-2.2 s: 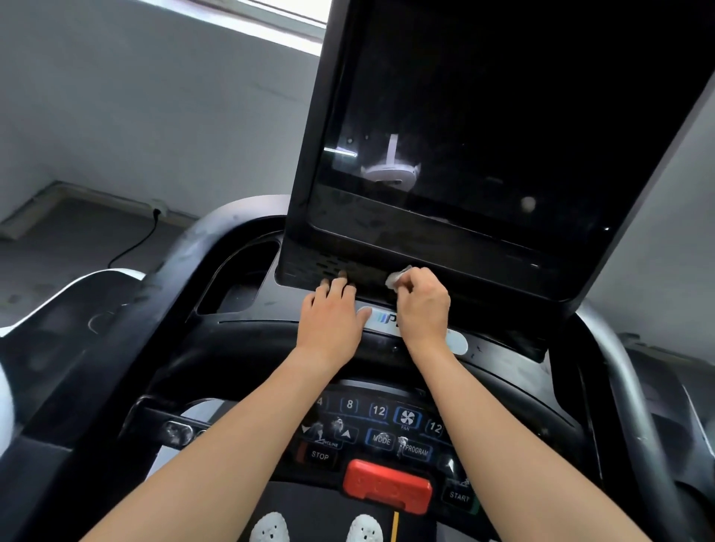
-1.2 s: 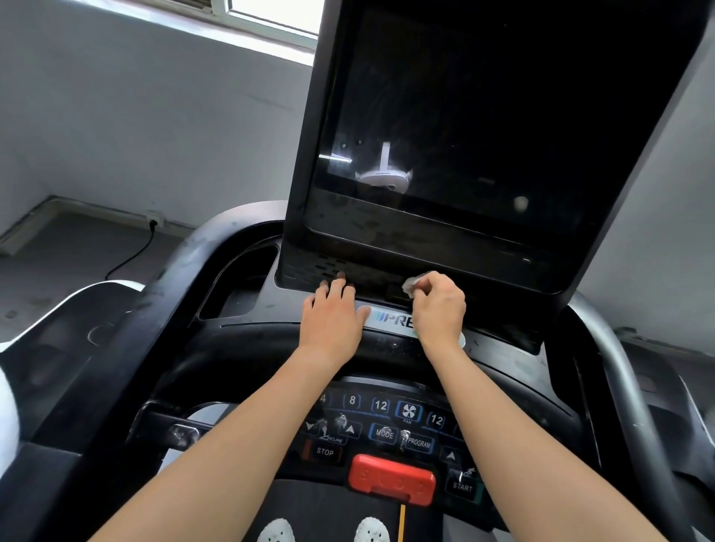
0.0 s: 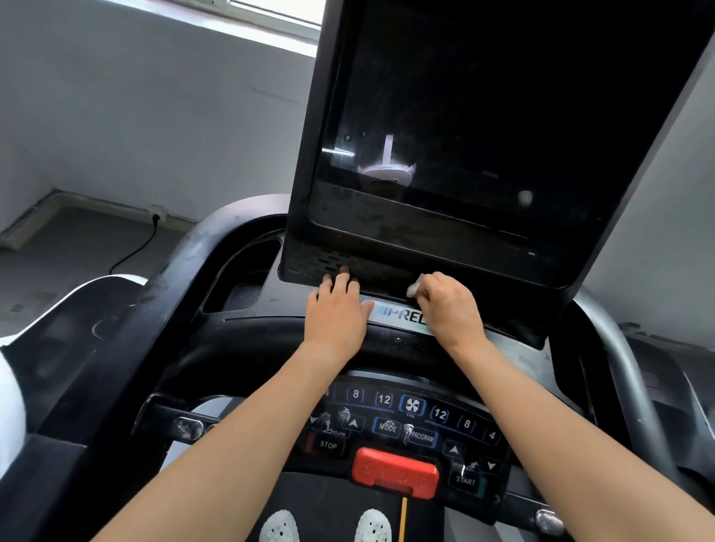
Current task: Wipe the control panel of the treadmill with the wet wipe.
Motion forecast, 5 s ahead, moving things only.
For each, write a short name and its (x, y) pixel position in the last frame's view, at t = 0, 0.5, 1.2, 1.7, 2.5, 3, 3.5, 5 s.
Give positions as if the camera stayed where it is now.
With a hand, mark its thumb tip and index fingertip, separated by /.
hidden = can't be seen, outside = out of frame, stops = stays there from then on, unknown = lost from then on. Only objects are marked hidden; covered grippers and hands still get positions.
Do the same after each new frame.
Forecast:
white wet wipe: (414, 287) (408, 287) (414, 276) (384, 269) (333, 274) (325, 274) (281, 267) (300, 249)
left hand: (368, 300)/(352, 282) (368, 300)/(352, 281) (368, 299)/(352, 280) (325, 298)/(302, 280) (326, 297)/(302, 282) (326, 297)/(298, 282) (304, 299)/(276, 289) (309, 295)/(275, 270)
right hand: (425, 295)/(422, 299) (422, 295)/(419, 296) (423, 284)/(420, 287) (394, 278)/(392, 285) (336, 277)/(337, 284) (331, 280)/(331, 285) (295, 280)/(286, 280) (312, 258)/(308, 258)

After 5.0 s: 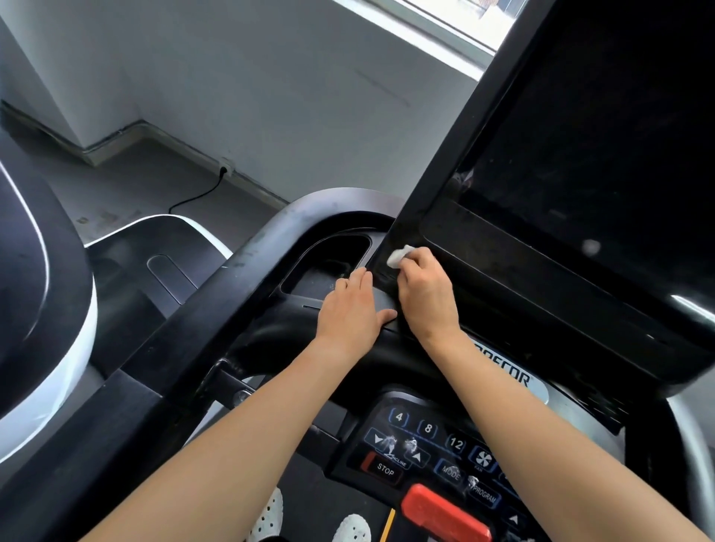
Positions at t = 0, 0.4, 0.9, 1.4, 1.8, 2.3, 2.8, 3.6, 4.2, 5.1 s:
white wet wipe: (398, 257) (412, 266) (408, 272) (431, 283) (439, 288) (463, 306) (478, 321) (412, 311) (377, 308) (338, 298)
left hand: (394, 307)/(365, 270) (394, 306)/(365, 269) (394, 307)/(364, 273) (393, 309)/(375, 275) (414, 320)/(399, 294) (416, 316)/(398, 299) (414, 316)/(398, 299) (399, 313)/(401, 290) (354, 324)/(331, 307) (320, 325)/(319, 296)
right hand: (407, 270)/(403, 269) (422, 279)/(417, 273) (422, 286)/(411, 275) (444, 297)/(433, 290) (453, 304)/(441, 296) (473, 317)/(462, 311) (489, 331)/(476, 327) (415, 314)/(408, 318) (389, 316)/(388, 330) (359, 311)/(338, 308)

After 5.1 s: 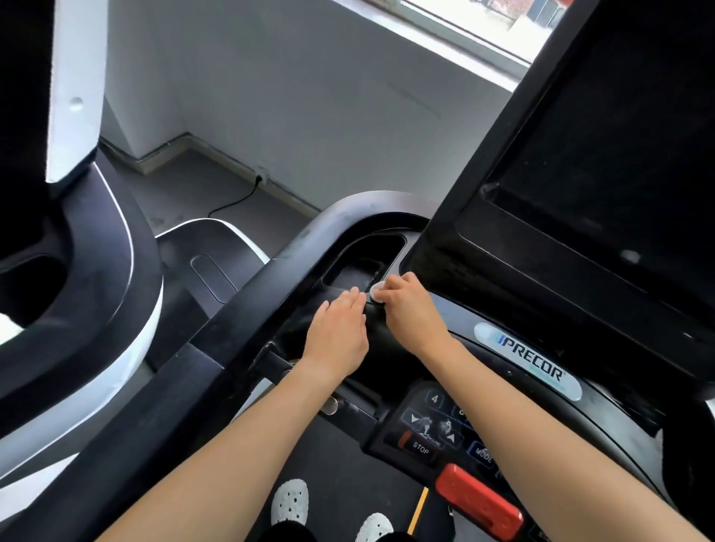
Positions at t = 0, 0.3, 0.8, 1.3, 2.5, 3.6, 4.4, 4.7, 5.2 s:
white wet wipe: (377, 292) (399, 279) (372, 292) (337, 288) (414, 296) (446, 320) (473, 313) (497, 332) (487, 331)
left hand: (360, 314)/(359, 289) (357, 315)/(360, 287) (357, 318)/(355, 287) (313, 340)/(302, 328) (373, 328)/(365, 299) (404, 324)/(403, 315) (415, 318)/(406, 318) (443, 323)/(437, 316) (443, 323)/(440, 320)
right hand: (396, 304)/(376, 300) (418, 298)/(400, 289) (391, 306)/(369, 302) (357, 306)/(337, 298) (437, 313)/(419, 312) (462, 328)/(447, 334) (480, 327)/(468, 328) (508, 344)/(496, 345) (499, 347)/(485, 347)

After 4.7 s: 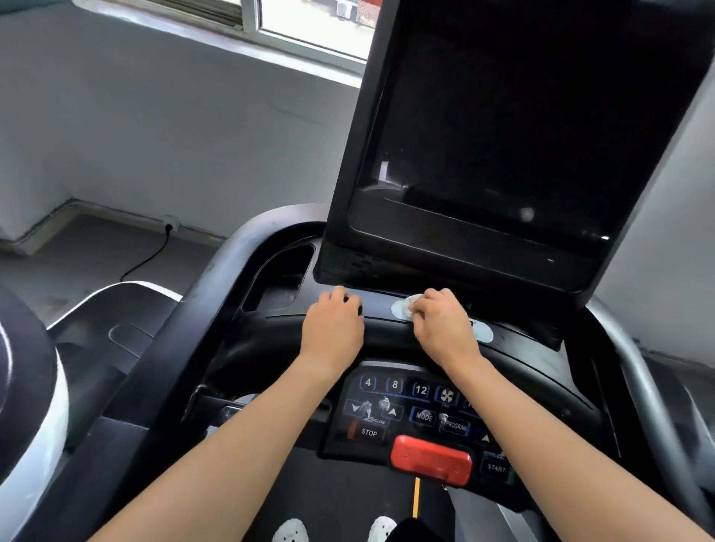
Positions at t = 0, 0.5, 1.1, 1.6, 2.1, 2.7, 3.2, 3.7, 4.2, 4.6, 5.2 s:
white wet wipe: (410, 305) (402, 307) (423, 311) (420, 320) (441, 318) (468, 327) (421, 332) (420, 339) (406, 348) (457, 344) (422, 332)
left hand: (360, 312)/(355, 307) (361, 312)/(359, 310) (361, 313)/(358, 313) (374, 314)/(369, 311) (414, 325)/(413, 318) (412, 324)/(415, 315) (377, 336)/(379, 323) (382, 336)/(380, 318) (390, 338)/(382, 330) (417, 345)/(414, 333) (409, 346)/(409, 331)
right hand: (422, 312)/(413, 316) (415, 317)/(405, 322) (434, 325)/(424, 327) (435, 325)/(421, 326) (453, 326)/(440, 326) (480, 334)/(464, 331) (427, 338)/(423, 345) (431, 345)/(424, 348) (422, 350)/(408, 353) (461, 344)/(454, 346) (429, 330)/(419, 331)

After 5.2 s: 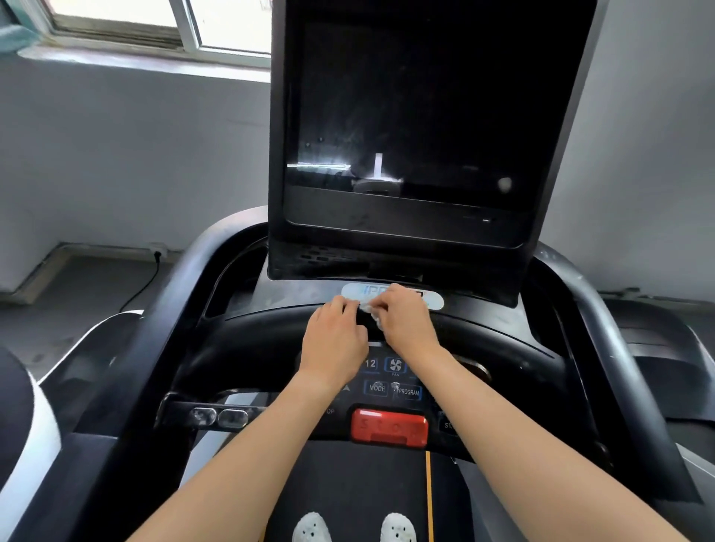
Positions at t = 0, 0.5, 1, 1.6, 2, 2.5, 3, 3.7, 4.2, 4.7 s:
white wet wipe: (370, 310) (366, 307) (449, 315) (438, 321) (437, 319) (469, 320) (437, 296) (449, 286) (413, 268) (406, 272)
left hand: (355, 324)/(356, 310) (359, 323)/(357, 310) (398, 320)/(397, 311) (397, 325)/(398, 315) (381, 326)/(388, 310) (388, 327)/(387, 333) (408, 312)/(407, 311) (391, 300)/(391, 296) (384, 297)/(384, 289) (386, 293)/(385, 290)
right hand: (375, 307)/(368, 309) (380, 310)/(369, 314) (464, 321)/(450, 321) (454, 330)/(438, 328) (454, 326)/(434, 324) (484, 332)/(467, 327) (449, 310)/(440, 312) (464, 302)/(453, 293) (424, 272)/(425, 279) (424, 281)/(417, 282)

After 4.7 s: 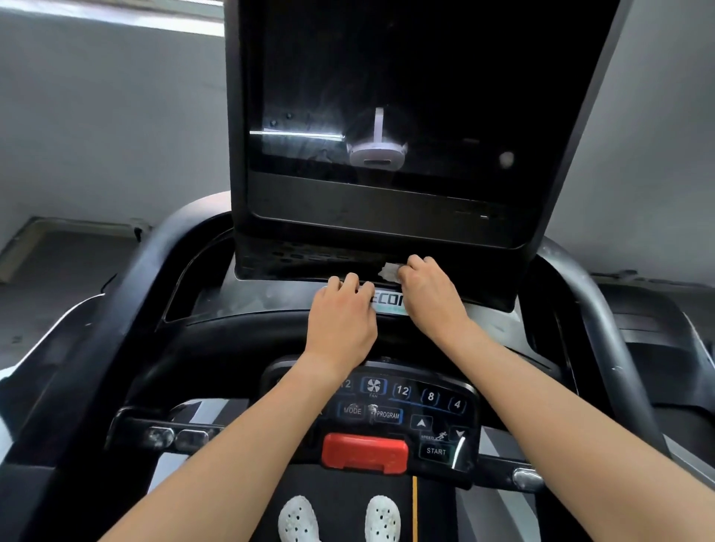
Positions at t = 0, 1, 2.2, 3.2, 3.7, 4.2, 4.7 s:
white wet wipe: (391, 273) (392, 274) (396, 273) (413, 272) (412, 282) (407, 283) (401, 279)
left hand: (366, 300)/(366, 296) (372, 298)/(369, 291) (371, 299)/(369, 291) (391, 296)/(392, 274) (403, 289)/(400, 277) (398, 287)/(401, 274) (378, 290)/(374, 278)
right hand: (411, 283)/(404, 284) (413, 280)/(411, 281) (409, 273)/(408, 278) (432, 271)/(426, 263) (422, 273)/(413, 270) (417, 279)/(408, 275) (419, 281)/(414, 277)

